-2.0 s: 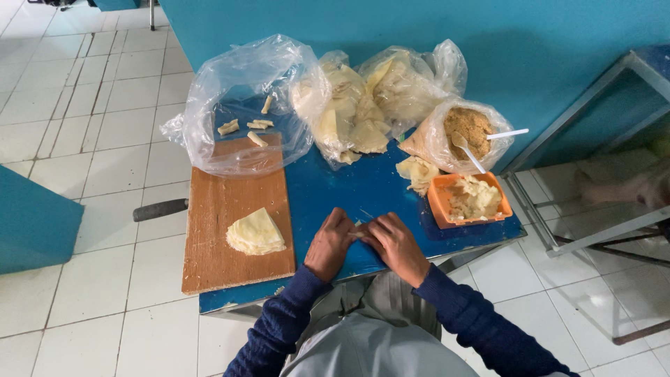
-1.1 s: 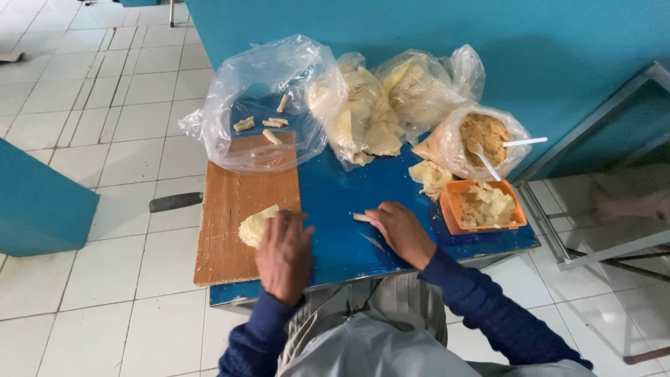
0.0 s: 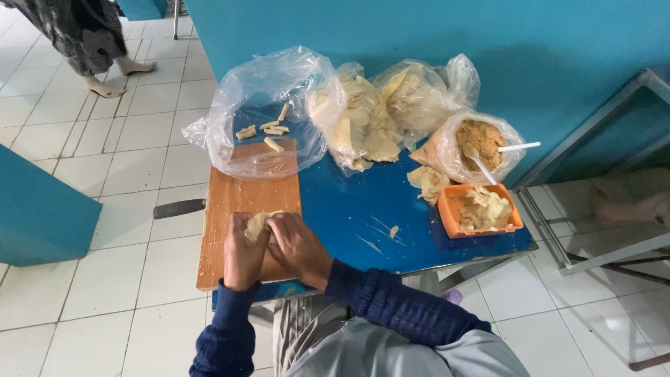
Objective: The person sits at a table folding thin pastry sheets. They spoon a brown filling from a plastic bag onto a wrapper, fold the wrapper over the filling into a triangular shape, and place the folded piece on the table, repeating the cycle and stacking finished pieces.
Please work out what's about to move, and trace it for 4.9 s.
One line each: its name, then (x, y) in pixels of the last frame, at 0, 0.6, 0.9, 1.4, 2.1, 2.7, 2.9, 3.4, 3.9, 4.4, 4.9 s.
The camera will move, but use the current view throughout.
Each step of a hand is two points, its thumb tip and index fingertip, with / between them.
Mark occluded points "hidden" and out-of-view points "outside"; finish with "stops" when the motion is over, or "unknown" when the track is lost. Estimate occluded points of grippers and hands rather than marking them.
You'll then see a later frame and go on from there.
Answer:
stack of pastry sheets: (262, 224) (342, 221) (349, 230) (344, 235) (338, 233) (354, 226) (355, 230) (345, 235) (349, 231) (354, 230) (355, 235)
small torn pastry scrap: hidden hidden hidden hidden (368, 238) (429, 219) stops
thin pastry sheet: hidden hidden hidden hidden hidden hidden (368, 228) (392, 181) (375, 211) stops
left hand: (268, 226)/(254, 215) (338, 228)/(335, 214) (350, 232)/(345, 215) (336, 233)/(336, 224) (328, 236)/(328, 221) (350, 231)/(349, 217) (358, 233)/(351, 218) (340, 235)/(336, 229) (338, 235)/(338, 221) (354, 235)/(349, 220) (363, 235)/(353, 224)
right hand: (266, 245)/(265, 222) (350, 234)/(356, 213) (364, 230)/(363, 224) (398, 186)/(395, 184) (377, 237)/(368, 230) (366, 231)/(371, 226) (375, 230)/(374, 226) (401, 195)/(399, 191) (387, 222)/(382, 211) (367, 230)/(369, 226) (374, 233)/(371, 235)

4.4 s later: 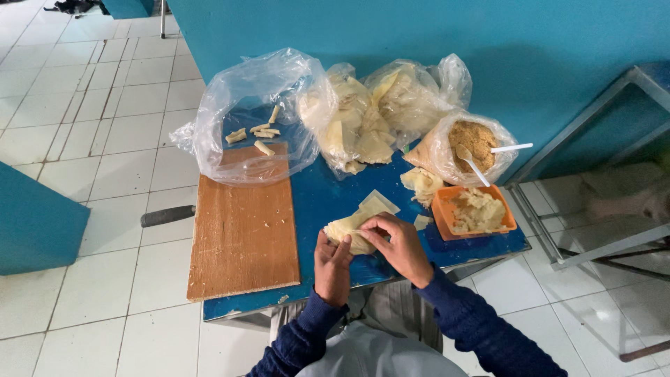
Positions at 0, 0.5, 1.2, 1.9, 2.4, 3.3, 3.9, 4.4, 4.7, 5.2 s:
stack of pastry sheets: (349, 232) (349, 238) (345, 240) (350, 244) (346, 244) (344, 242) (344, 236) (354, 243) (357, 240) (355, 248)
thin pastry sheet: hidden (363, 233) (371, 216) (370, 215) (370, 215) hidden hidden hidden hidden hidden
thin pastry sheet: hidden hidden hidden (359, 232) (391, 219) (375, 218) hidden hidden hidden hidden
thin pastry sheet: hidden hidden hidden hidden hidden (396, 200) (372, 223) (376, 221) (376, 221) hidden
thin pastry sheet: hidden hidden hidden hidden hidden hidden hidden (366, 232) (390, 234) (435, 238)
left hand: (348, 238)/(343, 223) (357, 238)/(347, 226) (344, 240)/(338, 233) (352, 239)/(345, 231) (345, 240)/(339, 233) (340, 242)/(337, 229) (332, 241)/(331, 225) (346, 243)/(346, 228) (348, 246)/(348, 225) (360, 247)/(353, 231)
right hand: (362, 232)/(363, 228) (369, 235)/(365, 237) (389, 227)/(381, 218) (367, 237)/(368, 236) (399, 214)/(393, 211) (402, 201)/(400, 198) (384, 232)/(377, 223) (376, 236)/(371, 232) (413, 228)/(410, 214) (375, 239)/(372, 241)

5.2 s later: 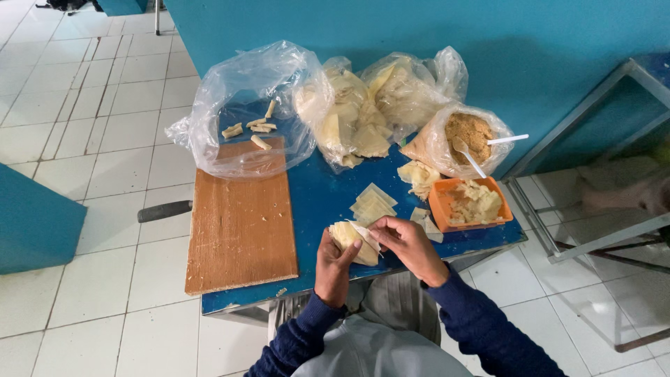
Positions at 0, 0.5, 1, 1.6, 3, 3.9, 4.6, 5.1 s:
stack of pastry sheets: (353, 242) (337, 238) (341, 233) (357, 240) (356, 239) (340, 231) (360, 240) (359, 236)
thin pastry sheet: (364, 234) (371, 214) (372, 218) (369, 213) hidden hidden hidden hidden
thin pastry sheet: hidden hidden hidden hidden hidden hidden (368, 224) (398, 231)
left hand: (358, 241)/(351, 226) (330, 241)/(326, 226) (334, 241)/(332, 222) (354, 242)/(350, 223) (357, 242)/(354, 223) (340, 241)/(332, 220) (359, 246)/(356, 227) (350, 239)/(350, 227)
right hand: (373, 233)/(370, 235) (385, 210)/(384, 206) (379, 236)/(374, 227) (371, 229)/(372, 225) (380, 229)/(381, 227) (381, 236)/(376, 227) (380, 228)/(382, 223) (390, 239)/(390, 227)

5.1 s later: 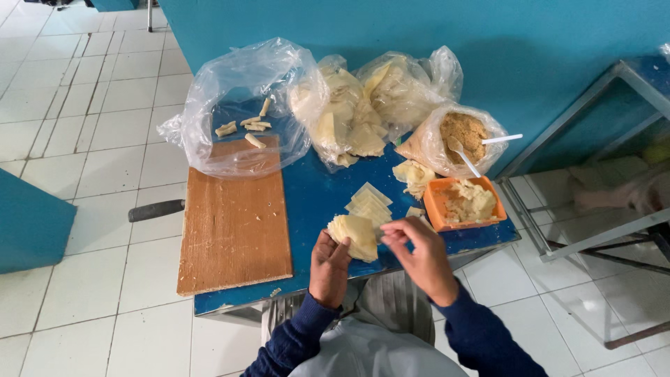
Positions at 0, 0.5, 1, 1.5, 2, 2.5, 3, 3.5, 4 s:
stack of pastry sheets: (354, 236) (347, 239) (325, 233) (341, 228) (345, 240) (329, 228) (343, 227) (350, 239) (347, 239)
thin pastry sheet: (392, 229) (424, 237) stops
thin pastry sheet: hidden hidden hidden hidden (371, 219) (365, 243) hidden hidden hidden
left hand: (345, 239)/(345, 227) (353, 239)/(346, 226) (319, 237)/(315, 227) (336, 241)/(330, 220) (343, 236)/(337, 225) (323, 237)/(317, 221) (341, 239)/(335, 220) (352, 238)/(345, 227) (348, 241)/(342, 229)
right hand: (385, 238)/(385, 227) (370, 232)/(367, 233) (381, 244)/(372, 234) (364, 245)/(365, 230) (381, 218)/(378, 216) (381, 263)/(371, 253) (353, 248)/(354, 231) (360, 235)/(361, 234) (362, 242)/(356, 235)

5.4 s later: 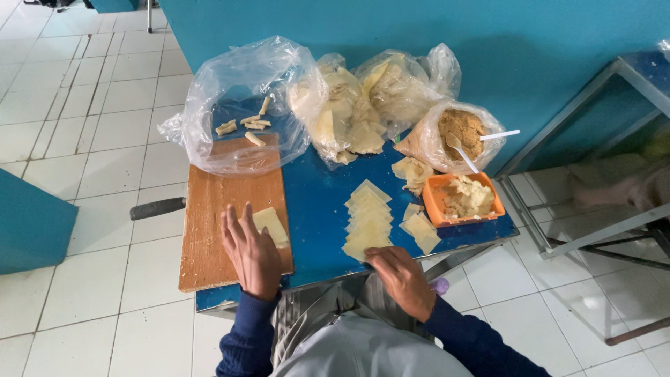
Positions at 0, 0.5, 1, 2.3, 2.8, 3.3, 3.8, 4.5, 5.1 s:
left hand: (263, 230)/(246, 203) (366, 277)/(369, 251) (364, 276)/(368, 252) (363, 275)/(365, 251) (366, 271)/(362, 245) (363, 261)/(362, 249) (369, 264)/(363, 247) (362, 240)/(362, 219) (362, 234)/(361, 213)
right hand: (377, 266)/(369, 259) (395, 255)/(396, 244) (447, 229)/(455, 214) (423, 235)/(422, 217) (404, 249)/(379, 227) (405, 244)/(369, 226) (401, 225)/(378, 201) (404, 225)/(379, 201) (397, 211)/(365, 188)

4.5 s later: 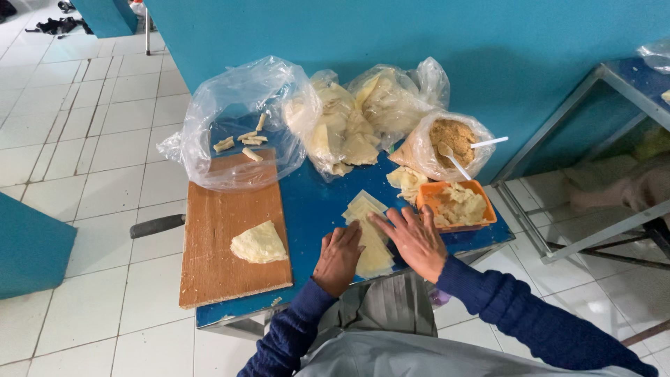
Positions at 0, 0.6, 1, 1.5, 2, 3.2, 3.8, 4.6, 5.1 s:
white plastic spoon: (456, 163) (456, 163) (456, 163) (456, 163) (456, 163) (455, 172) (444, 193) (381, 266) (454, 187)
left hand: (361, 250)/(360, 229) (360, 244)/(359, 224) (361, 244)/(359, 224) (361, 243)/(358, 222) (361, 244)/(357, 225) (360, 267)/(349, 252) (352, 270)/(341, 260) (350, 266)/(345, 267) (359, 269)/(356, 258)
right hand: (402, 234)/(376, 212) (395, 221)/(362, 199) (386, 216)/(352, 196) (393, 207)/(364, 185) (385, 208)/(351, 186) (468, 179)/(464, 171) (462, 205)/(456, 193) (416, 293)/(399, 269) (474, 211)/(470, 194)

